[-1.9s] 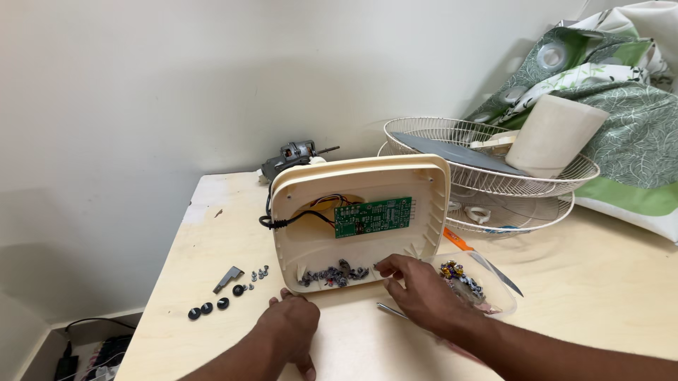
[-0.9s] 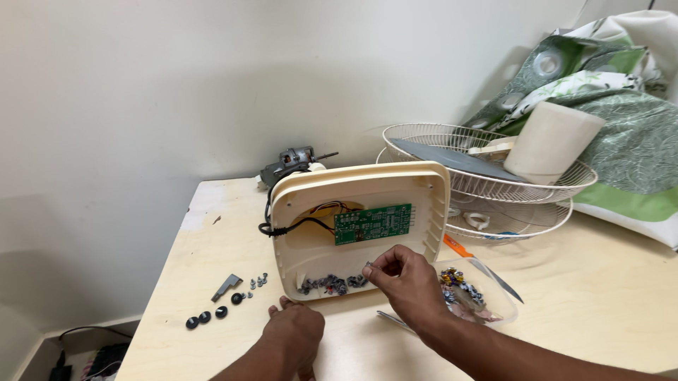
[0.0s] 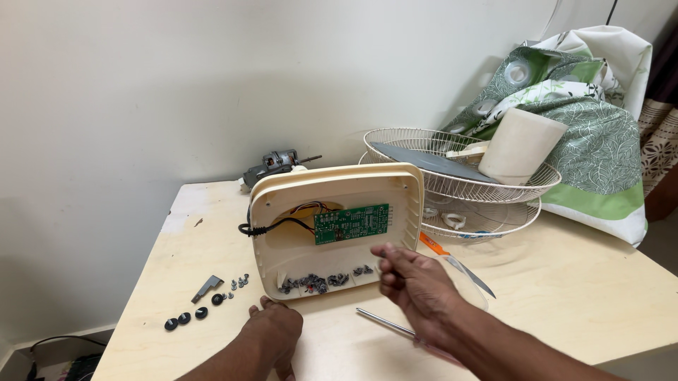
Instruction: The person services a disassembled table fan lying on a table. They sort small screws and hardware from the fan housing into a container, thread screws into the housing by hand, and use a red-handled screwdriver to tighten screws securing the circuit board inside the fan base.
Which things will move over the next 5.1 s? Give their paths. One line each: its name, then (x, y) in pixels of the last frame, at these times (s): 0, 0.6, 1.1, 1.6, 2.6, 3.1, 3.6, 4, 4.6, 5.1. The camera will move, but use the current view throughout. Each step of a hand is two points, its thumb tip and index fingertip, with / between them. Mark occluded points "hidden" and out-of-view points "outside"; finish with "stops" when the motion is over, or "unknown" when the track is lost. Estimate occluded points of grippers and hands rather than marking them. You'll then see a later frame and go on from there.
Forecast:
cream table fan base with circuit board and motor: (336, 231) (336, 231) (336, 231) (336, 231) (336, 231) (336, 231) (336, 231) (336, 231) (347, 225) (345, 140)
left hand: outside/(276, 312) (293, 301)/(280, 315) (324, 295)/(321, 292) (332, 277)/(326, 280) (367, 290)/(375, 298) (286, 311)/(297, 317) (249, 287)/(258, 296) (245, 264)/(248, 279) (254, 241)/(263, 256) (239, 136)/(246, 184)
right hand: (389, 246)/(378, 253) (436, 282)/(448, 278) (404, 272)/(405, 282) (406, 283)/(405, 291) (424, 275)/(433, 303) (443, 289)/(451, 309) (420, 279)/(423, 282) (423, 316)/(410, 300) (423, 230)/(417, 236) (432, 151)/(427, 154)

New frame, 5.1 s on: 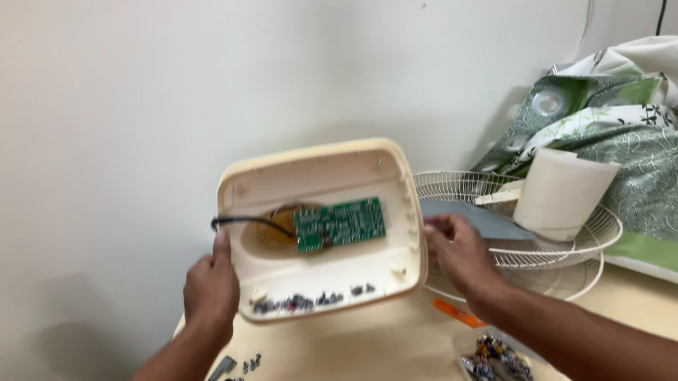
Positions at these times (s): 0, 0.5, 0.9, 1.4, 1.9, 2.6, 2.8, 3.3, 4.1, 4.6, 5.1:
cream table fan base with circuit board and motor: (321, 230) (328, 205) (313, 217) (316, 244) (325, 252) (348, 283) (344, 293) (353, 306) (348, 322) (347, 315) (347, 315)
small metal screw: hidden hidden hidden (332, 319) (362, 314) (402, 308) hidden hidden hidden hidden hidden
left hand: (221, 233)/(235, 275) (238, 187)/(247, 233) (218, 208)/(230, 252) (218, 240)/(233, 280) (230, 249)/(243, 287) (267, 293)/(277, 322) (267, 303)/(275, 328) (276, 317)/(278, 341) (266, 366)/(264, 378) outside/(321, 379) (333, 373)/(331, 374)
right hand: (425, 228)/(424, 227) (347, 272)/(349, 258) (325, 287)/(327, 277) (334, 314)/(340, 311) (334, 320)/(340, 318) (403, 315)/(398, 304) (449, 332)/(446, 332) (518, 368)/(512, 362) (414, 376)/(415, 366) (392, 380)/(391, 375) (384, 372)/(383, 371)

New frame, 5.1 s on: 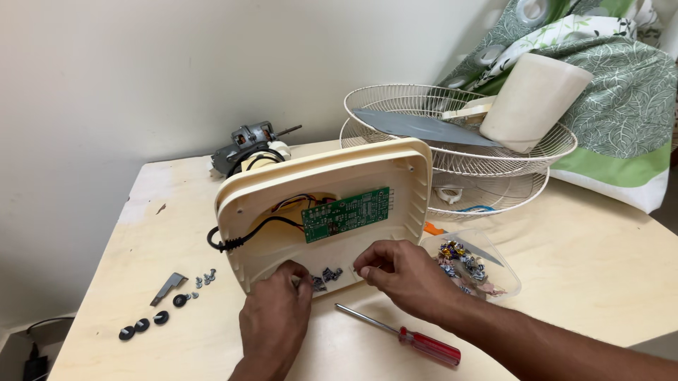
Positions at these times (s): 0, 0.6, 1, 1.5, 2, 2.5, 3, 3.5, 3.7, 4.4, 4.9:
left hand: (309, 279)/(304, 280) (381, 231)/(382, 246) (446, 238)/(446, 250) (333, 289)/(338, 276) (329, 299)/(334, 299) (351, 287)/(347, 287) (451, 236)/(443, 236) (353, 288)/(343, 283) (329, 307)/(320, 303) (331, 295)/(325, 296) (348, 279)/(338, 277)
right hand: (363, 274)/(360, 273) (394, 236)/(383, 231) (485, 241)/(477, 227) (492, 246)/(480, 241) (421, 274)/(414, 268) (413, 276)/(404, 271) (490, 261)/(479, 263) (412, 250)/(409, 247) (388, 253)/(383, 247) (415, 265)/(420, 259) (452, 266)/(452, 259)

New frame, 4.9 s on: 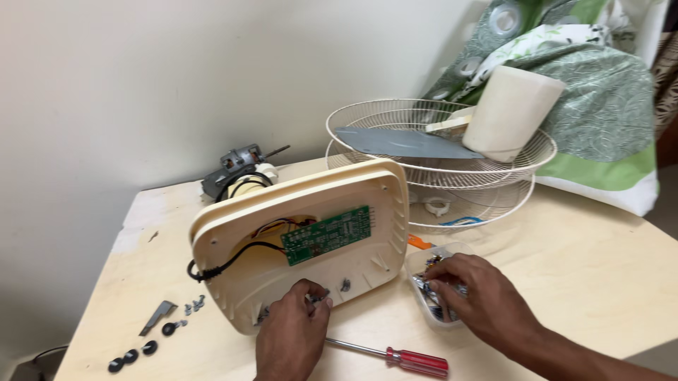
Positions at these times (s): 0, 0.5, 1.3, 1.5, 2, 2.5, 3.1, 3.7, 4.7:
small metal screw: hidden hidden hidden hidden hidden hidden (344, 264) (348, 252) (265, 263)
left hand: (328, 301)/(319, 299) (307, 309)/(300, 305) (347, 304)/(339, 296) (334, 303)/(327, 296) (310, 301)/(303, 294) (316, 295)/(312, 296) (342, 264)/(336, 276) (346, 256)/(347, 266) (264, 264)/(265, 268)
right hand: (430, 284)/(431, 275) (352, 290)/(340, 277) (421, 273)/(437, 276) (443, 277)/(448, 274) (397, 270)/(398, 270) (383, 270)/(385, 271) (375, 264)/(365, 261) (357, 255)/(349, 260) (271, 271)/(264, 281)

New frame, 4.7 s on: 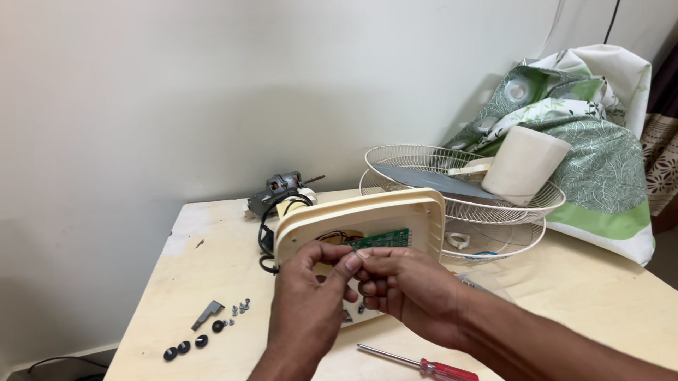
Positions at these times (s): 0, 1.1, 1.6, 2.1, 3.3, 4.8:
small metal screw: (357, 252) (475, 271) hidden hidden hidden hidden
left hand: (362, 250)/(355, 257) (349, 308)/(343, 312) (368, 309)/(359, 302) (367, 306)/(360, 307) (439, 179)/(423, 181) (362, 305)/(355, 297)
right hand: (359, 260)/(355, 266) (483, 271)/(482, 278) (491, 266)/(488, 273) (480, 267)/(477, 274) (460, 158)/(462, 192) (494, 250)/(500, 260)

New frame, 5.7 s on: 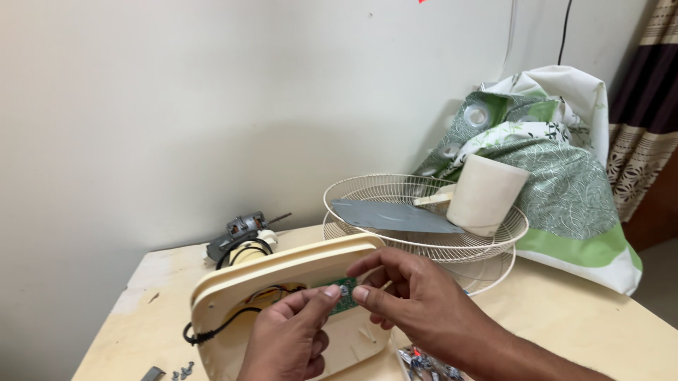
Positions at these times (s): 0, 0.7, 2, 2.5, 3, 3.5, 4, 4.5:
small metal screw: hidden hidden hidden (297, 349) (361, 257) (318, 233) hidden hidden
left hand: (332, 289)/(335, 300) (298, 236)/(319, 245) outside/(282, 379) (295, 354)/(289, 356) (357, 259)/(358, 275) (305, 234)/(302, 253) (325, 272)/(329, 294) (275, 349)/(273, 351)
right hand: (355, 292)/(350, 278) (349, 218)/(347, 241) (408, 342)/(416, 356) (397, 334)/(401, 347) (368, 256)/(348, 235) (324, 232)/(313, 232) (391, 239)/(384, 248) (432, 308)/(427, 306)

